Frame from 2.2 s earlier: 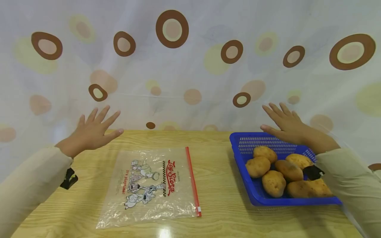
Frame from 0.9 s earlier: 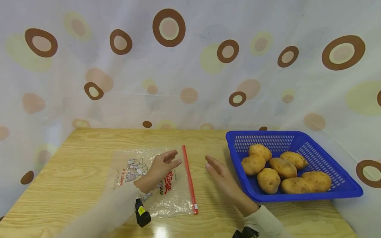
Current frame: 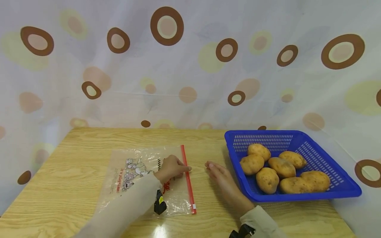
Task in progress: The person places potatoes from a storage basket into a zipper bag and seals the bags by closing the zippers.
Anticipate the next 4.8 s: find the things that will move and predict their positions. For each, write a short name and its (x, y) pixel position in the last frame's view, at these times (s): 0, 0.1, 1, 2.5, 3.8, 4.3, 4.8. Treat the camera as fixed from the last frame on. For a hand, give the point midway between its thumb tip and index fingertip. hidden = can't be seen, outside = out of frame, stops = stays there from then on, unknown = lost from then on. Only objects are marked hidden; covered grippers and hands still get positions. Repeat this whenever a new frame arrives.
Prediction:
clear printed zipper bag with red zip: (149, 182) (149, 182) (148, 181) (149, 183) (146, 180) (146, 168) (151, 153)
left hand: (193, 169) (192, 170) (190, 167) (183, 161) (175, 153) (167, 139) (150, 129)
right hand: (213, 162) (213, 162) (212, 164) (191, 162) (178, 150) (179, 138) (187, 128)

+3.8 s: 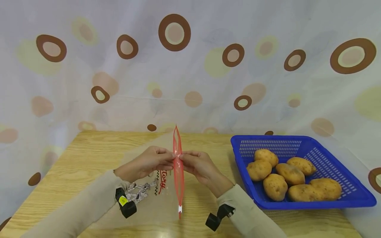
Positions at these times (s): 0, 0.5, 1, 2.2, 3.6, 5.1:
clear printed zipper bag with red zip: (152, 184) (152, 172) (158, 157) (163, 150) (163, 152) (162, 158)
left hand: (181, 157) (173, 143) (157, 132) (141, 132) (159, 125) (163, 129)
right hand: (184, 154) (185, 142) (193, 132) (208, 126) (201, 124) (257, 158)

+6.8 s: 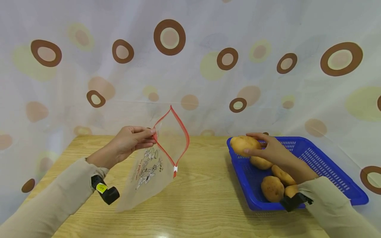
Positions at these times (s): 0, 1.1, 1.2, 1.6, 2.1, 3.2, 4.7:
clear printed zipper bag with red zip: (155, 162) (155, 162) (154, 162) (152, 162) (153, 162) (152, 163) (163, 154)
oval yellow potato: (245, 146) (186, 130) (184, 132) (181, 139) (183, 142) hidden hidden
left hand: (161, 132) (166, 131) (165, 131) (164, 131) (165, 131) (163, 130) (144, 120)
right hand: (247, 140) (190, 128) (187, 130) (184, 136) (187, 138) (196, 138) (200, 128)

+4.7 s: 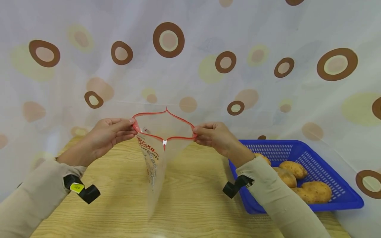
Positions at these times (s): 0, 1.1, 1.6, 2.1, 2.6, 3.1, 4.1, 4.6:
round speckled potato: hidden hidden (269, 193) (269, 193) (269, 193) (268, 192) (263, 179) (248, 156)
left hand: (142, 122) (148, 123) (149, 124) stops
right hand: (198, 130) (199, 132) (221, 129) (253, 149) (256, 172) (258, 185) (258, 172) (247, 148)

